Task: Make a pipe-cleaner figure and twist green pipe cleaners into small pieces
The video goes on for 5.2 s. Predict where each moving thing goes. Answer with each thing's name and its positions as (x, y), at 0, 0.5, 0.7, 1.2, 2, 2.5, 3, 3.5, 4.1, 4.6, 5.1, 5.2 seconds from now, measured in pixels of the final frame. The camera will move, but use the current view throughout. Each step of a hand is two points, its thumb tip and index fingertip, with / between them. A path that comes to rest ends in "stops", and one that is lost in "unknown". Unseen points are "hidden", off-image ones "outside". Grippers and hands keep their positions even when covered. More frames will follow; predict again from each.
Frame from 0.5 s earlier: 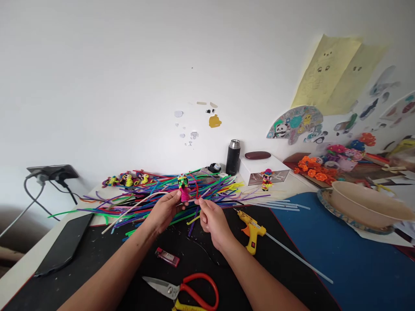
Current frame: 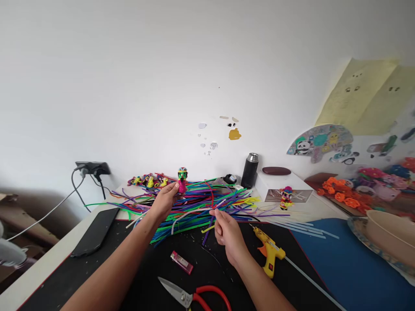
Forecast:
pipe-cleaner figure with magenta body and green head: (182, 181) (178, 179) (181, 180) (207, 200) (215, 207) (216, 207) (211, 202) stops
left hand: (182, 183)/(185, 187) (178, 181)/(182, 185) (180, 183)/(183, 188) (205, 202)/(205, 208) (215, 210)/(214, 219) (217, 211)/(216, 221) (213, 206)/(212, 212) (208, 202)/(208, 207) stops
right hand: (216, 207)/(210, 214) (212, 209)/(208, 216) (212, 209)/(208, 215) (222, 202)/(217, 203) (220, 206)/(218, 213) (220, 206)/(218, 213) (220, 205)/(220, 219) (214, 208)/(213, 214) stops

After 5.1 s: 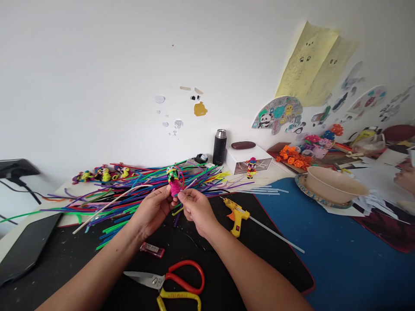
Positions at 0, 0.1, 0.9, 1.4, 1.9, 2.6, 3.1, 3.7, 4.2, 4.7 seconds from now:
pipe-cleaner figure with magenta body and green head: (174, 182) (174, 182) (174, 182) (174, 183) (167, 178) (187, 195) (195, 205) (200, 208) (199, 205) (199, 203)
left hand: (174, 186)/(175, 191) (174, 186)/(175, 191) (173, 187)/(176, 192) (174, 187)/(175, 195) (168, 183)/(169, 187) (186, 198)/(184, 204) (197, 208)/(190, 217) (202, 213)/(196, 215) (201, 216)/(193, 213) (199, 212)/(191, 206)
right hand: (178, 192)/(181, 197) (178, 192)/(181, 197) (177, 194)/(181, 200) (177, 195)/(181, 201) (178, 192)/(179, 200) (140, 247)/(147, 244) (132, 256)/(144, 251) (123, 270)/(145, 258) (120, 278)/(140, 261) (125, 279)/(143, 265)

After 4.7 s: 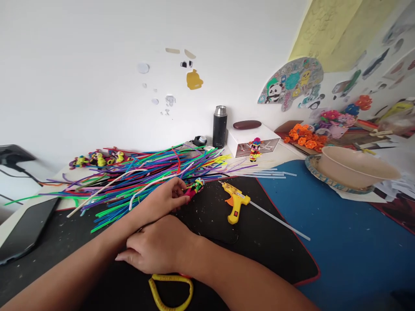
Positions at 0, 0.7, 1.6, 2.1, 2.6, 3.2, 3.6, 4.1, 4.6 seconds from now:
pipe-cleaner figure with magenta body and green head: (194, 188) (130, 207) (151, 195) (150, 194) (147, 199) stops
left hand: (193, 197)/(185, 191) (128, 218)/(123, 219) (152, 206)/(146, 210) (150, 204)/(143, 212) (131, 172)/(132, 175) (129, 178)/(125, 181) (134, 183)/(130, 186) (124, 175)/(125, 183) (120, 175)/(120, 180)
right hand: (114, 263)/(136, 249) (153, 190)/(155, 203) (151, 194)/(156, 207) (152, 194)/(156, 207) (161, 185)/(164, 198) (164, 184)/(168, 196) (166, 185)/(170, 197) (164, 190)/(168, 199) (159, 197)/(163, 207)

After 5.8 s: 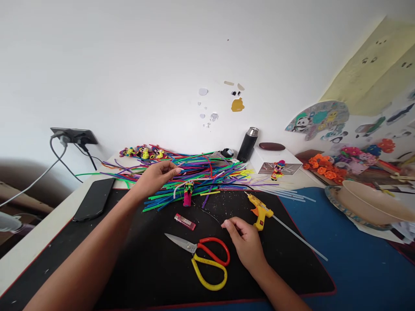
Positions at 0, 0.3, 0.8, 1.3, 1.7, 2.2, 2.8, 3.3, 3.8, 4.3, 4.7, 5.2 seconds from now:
pipe-cleaner figure with magenta body and green head: (188, 194) (188, 194) (188, 193) (187, 194) (188, 194) (187, 193) (196, 184) (197, 185) (199, 189) (202, 191) stops
left hand: (184, 170)/(175, 175) (186, 174)/(180, 178) (188, 205)/(195, 171) (185, 208)/(198, 175) (185, 205)/(199, 176) (185, 202)/(199, 174) (194, 193)/(203, 162) (193, 193)/(208, 166) (194, 195)/(213, 171) (197, 197)/(216, 173) stops
right hand: (226, 219)/(221, 229) (226, 219)/(222, 230) (227, 222)/(222, 232) (224, 227)/(222, 240) (223, 228)/(222, 241) (224, 227)/(223, 240) (212, 206)/(207, 215) (205, 184)/(204, 192) (204, 191)/(200, 195) (207, 192)/(203, 196) stops

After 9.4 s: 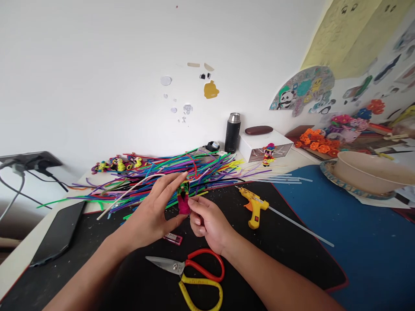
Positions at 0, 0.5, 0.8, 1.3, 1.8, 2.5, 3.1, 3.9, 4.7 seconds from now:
pipe-cleaner figure with magenta body and green head: (184, 199) (184, 198) (185, 198) (177, 196) (175, 201) stops
short bent red pipe cleaner: (195, 165) (195, 165) (195, 165) (195, 165) (195, 165) (195, 165) (195, 165) (195, 165) (185, 139)
left hand: (181, 207)/(189, 175) (181, 208)/(189, 174) (182, 208)/(188, 174) (177, 206)/(182, 171) (176, 209)/(183, 176) (176, 212)/(183, 178) (176, 211)/(182, 180) (183, 167)/(186, 165) (184, 135)/(184, 141)
right hand: (187, 198)/(191, 206) (188, 198)/(192, 206) (188, 198)/(192, 206) (189, 199)/(189, 205) (188, 199)/(187, 206) (185, 202)/(184, 209) (183, 204)/(182, 212) (180, 205)/(181, 215) (176, 216)/(174, 222)

